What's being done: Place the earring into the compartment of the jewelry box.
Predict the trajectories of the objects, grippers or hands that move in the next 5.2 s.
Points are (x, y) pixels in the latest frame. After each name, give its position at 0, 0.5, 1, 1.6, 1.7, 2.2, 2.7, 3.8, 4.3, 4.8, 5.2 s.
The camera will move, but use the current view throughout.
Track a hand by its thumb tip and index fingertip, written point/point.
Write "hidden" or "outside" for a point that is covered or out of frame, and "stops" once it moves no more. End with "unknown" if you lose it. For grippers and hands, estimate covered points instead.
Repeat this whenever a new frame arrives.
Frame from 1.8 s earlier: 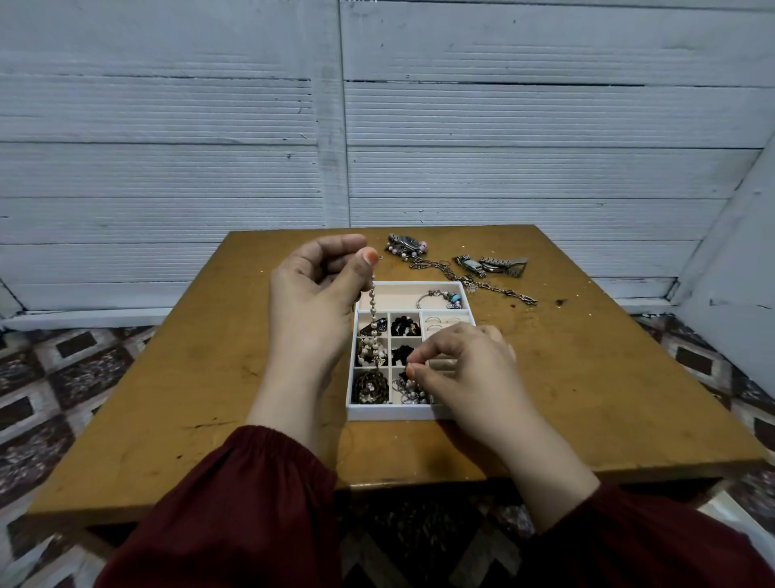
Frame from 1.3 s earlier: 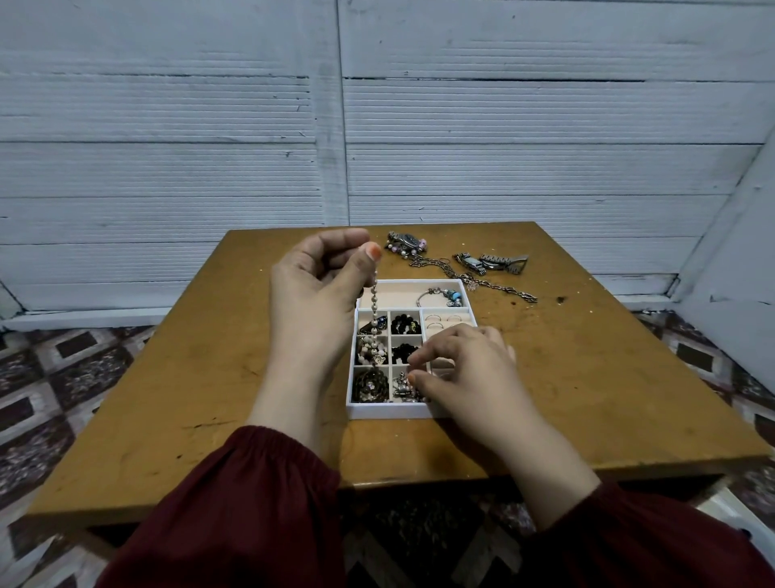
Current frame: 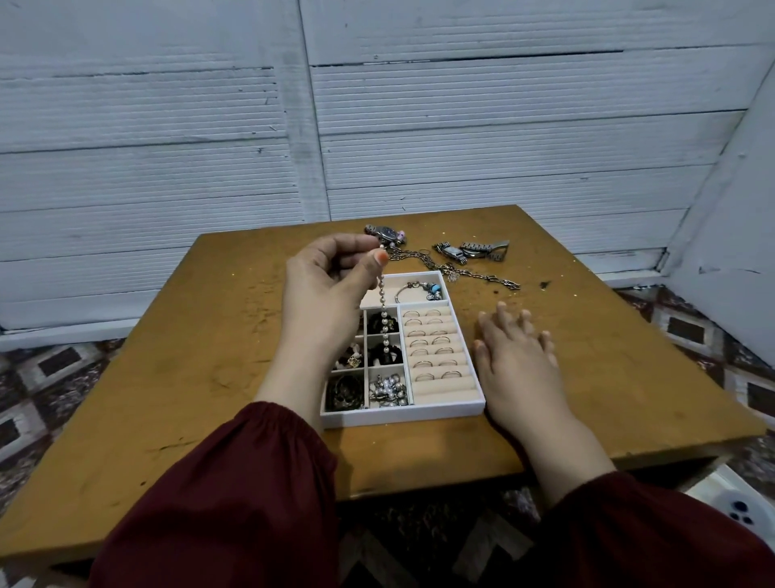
long pearl strand earring: (384, 314) (373, 325) (392, 345) (392, 350) stops
thin chain dangle earring: hidden hidden (317, 261) (317, 261) (317, 261) (317, 261) hidden (300, 262) (321, 210) (359, 206) (377, 207)
left hand: (382, 253)/(377, 243) (377, 272)/(373, 262) (396, 315)/(388, 304) (395, 333)/(388, 329) (392, 328)/(387, 325) (390, 294)/(394, 294) (363, 248)/(367, 245) (272, 245)/(273, 235) (282, 242)/(286, 234) (316, 238)/(323, 236) (335, 232)/(339, 230)
right hand: (480, 336)/(483, 306) (478, 342)/(484, 312) (477, 342)/(483, 312) (480, 342)/(484, 311) (480, 342)/(483, 312) (482, 320)/(469, 311) (386, 250)/(379, 251) (303, 261)/(303, 259) (320, 205)/(322, 207) (363, 197)/(361, 195) (382, 198)/(379, 197)

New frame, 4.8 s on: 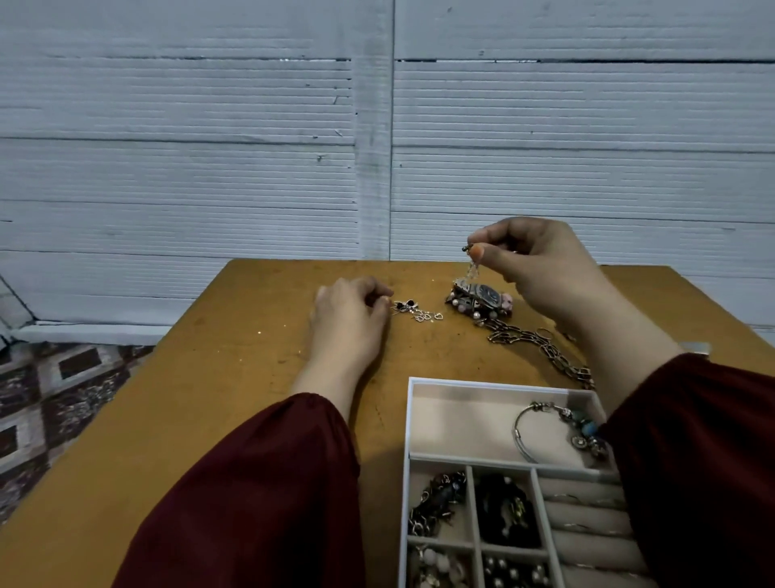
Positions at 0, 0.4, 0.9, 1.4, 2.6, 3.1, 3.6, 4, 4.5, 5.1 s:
thin chain dangle earring: (471, 267) (500, 271) (520, 286) (522, 286) (545, 279) (711, 393) outside outside (462, 535) (430, 530)
pink bead bracelet: (478, 308) (478, 308) (478, 308) (485, 310) (472, 283) (531, 338) outside outside (392, 538) (378, 525)
left hand: (384, 293)/(393, 290) (411, 286)/(415, 282) (477, 305)/(480, 293) (472, 293)/(467, 291) (473, 216)/(485, 223) (517, 218)/(542, 220) (480, 433)/(528, 444) (417, 442)/(455, 459) (367, 424)/(396, 431) (346, 419)/(371, 416)
right hand: (470, 246)/(465, 242) (498, 250)/(494, 248) (516, 270)/(516, 264) (519, 268)/(517, 261) (539, 253)/(544, 253) (646, 315)/(671, 329) (637, 511)/(659, 542) (565, 515)/(571, 518) (465, 472)/(470, 484) (438, 487)/(443, 498)

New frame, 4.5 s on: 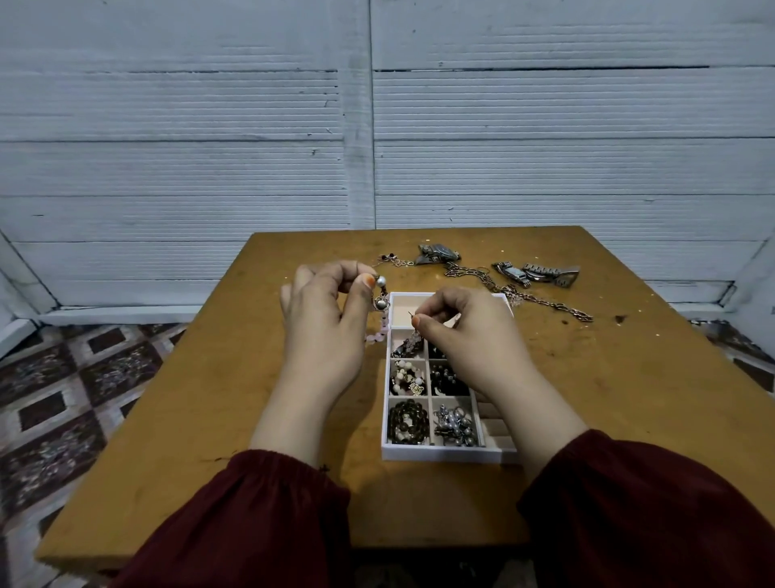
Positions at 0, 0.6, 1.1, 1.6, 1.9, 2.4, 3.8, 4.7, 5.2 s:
thin chain dangle earring: (414, 336) (401, 350) (408, 348) hidden hidden hidden hidden hidden hidden
pink bead bracelet: (379, 313) (374, 315) (383, 314) (416, 317) (434, 321) (450, 358) (450, 422) stops
left hand: (366, 271)/(379, 270) (357, 273)/(368, 271) (368, 271)/(379, 269) (404, 271)/(414, 269) (427, 275)/(434, 276) (447, 306)/(459, 319) (443, 395)/(440, 408) (457, 399)/(447, 404) (444, 392)/(440, 402)
right hand: (417, 315)/(419, 320) (406, 334)/(409, 340) (422, 318)/(424, 317) (535, 322)/(528, 314) (548, 352)/(553, 325) (542, 351)/(554, 324) stops

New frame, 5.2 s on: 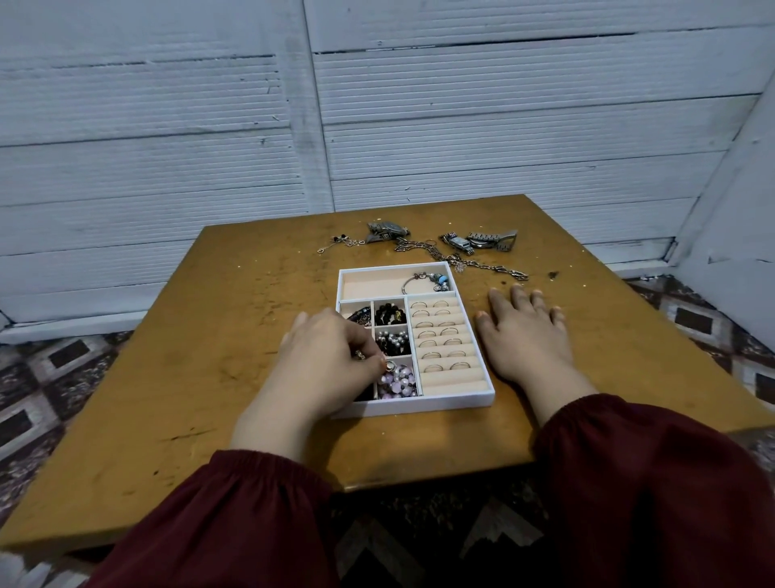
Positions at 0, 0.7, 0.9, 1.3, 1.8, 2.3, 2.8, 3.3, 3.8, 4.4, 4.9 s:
dark flower tassel earring: hidden (457, 263) (457, 263) (457, 263) (455, 258) (453, 253) (451, 248) (434, 235) (458, 236) stops
left hand: (385, 352)/(381, 361) (409, 301)/(416, 309) (436, 280)/(439, 288) (439, 239)/(439, 247) (391, 220)/(390, 224) (393, 230)/(395, 233) (399, 238)/(403, 242) (374, 237)/(382, 236) (429, 248)/(432, 246) (431, 251)/(428, 245) (421, 243)/(417, 244)
right hand: (479, 309)/(493, 283) (491, 301)/(493, 292) (516, 288)/(507, 281) (489, 265)/(487, 260) (451, 256)/(460, 249) (460, 250)/(461, 255) (450, 230)/(455, 236) (438, 218)/(442, 220) (460, 213)/(461, 212) stops

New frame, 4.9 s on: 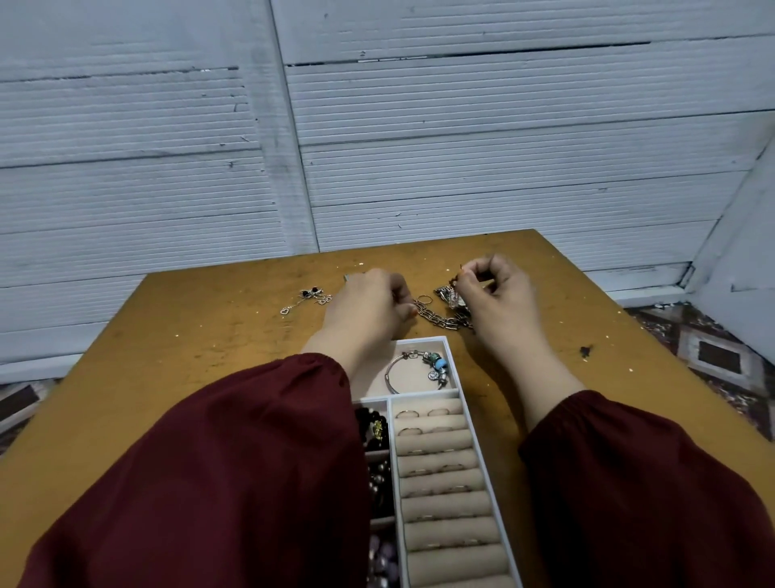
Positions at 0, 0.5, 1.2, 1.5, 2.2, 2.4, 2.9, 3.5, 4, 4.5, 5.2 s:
dark flower tassel earring: (458, 298) (461, 317) (501, 471) (509, 482) (509, 482) (505, 482) (499, 481) (467, 486) (380, 484) (327, 438) (314, 442)
thin metal ring: (424, 299) (388, 315) (434, 534) outside outside outside outside outside hidden hidden hidden
left hand: (412, 306)/(406, 309) (387, 316)/(378, 325) (427, 528)/(428, 534) (449, 585)/(441, 568) (450, 573)/(455, 554) (446, 566)/(454, 549) (442, 565)/(451, 548) (258, 477)/(274, 437) (253, 483)/(236, 427) (264, 479)/(234, 418) (265, 477)/(232, 417)
right hand: (458, 273)/(461, 274) (466, 288)/(471, 294) (501, 419)/(514, 444) (514, 431)/(528, 458) (509, 434)/(522, 460) (507, 433)/(516, 457) (502, 438)/(511, 459) (470, 444)/(478, 462) (383, 438)/(390, 465) (339, 396)/(346, 406) (321, 406)/(328, 409)

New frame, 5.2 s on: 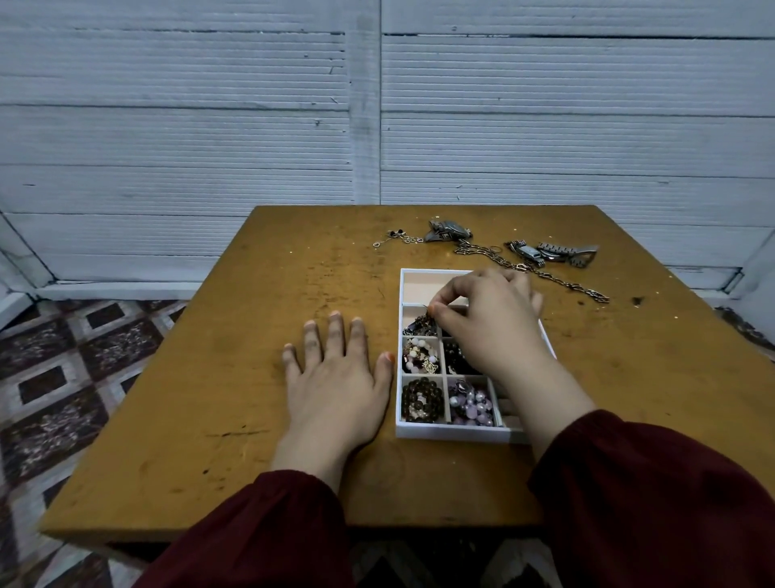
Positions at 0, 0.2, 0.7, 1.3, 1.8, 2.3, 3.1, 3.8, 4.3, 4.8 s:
black stud heart chain earring: (408, 238) (408, 238) (408, 238) (408, 238) (408, 238) (408, 238) (386, 218) (353, 215) hidden hidden
left hand: (385, 344)/(354, 305) (384, 345)/(353, 306) (384, 345)/(354, 308) (365, 321)/(352, 311) (375, 241)/(376, 237) (385, 219)/(387, 213) (383, 210)/(383, 213) (344, 191)/(343, 195) (345, 192)/(343, 198) (351, 194)/(351, 198)
right hand: (432, 298)/(434, 303) (429, 301)/(433, 306) (434, 301)/(428, 302) (434, 281)/(425, 269) (422, 238)/(412, 233) (413, 207)/(407, 211) (410, 208)/(408, 211) (385, 219)/(386, 220) (382, 223)/(386, 225) (391, 208)/(391, 209)

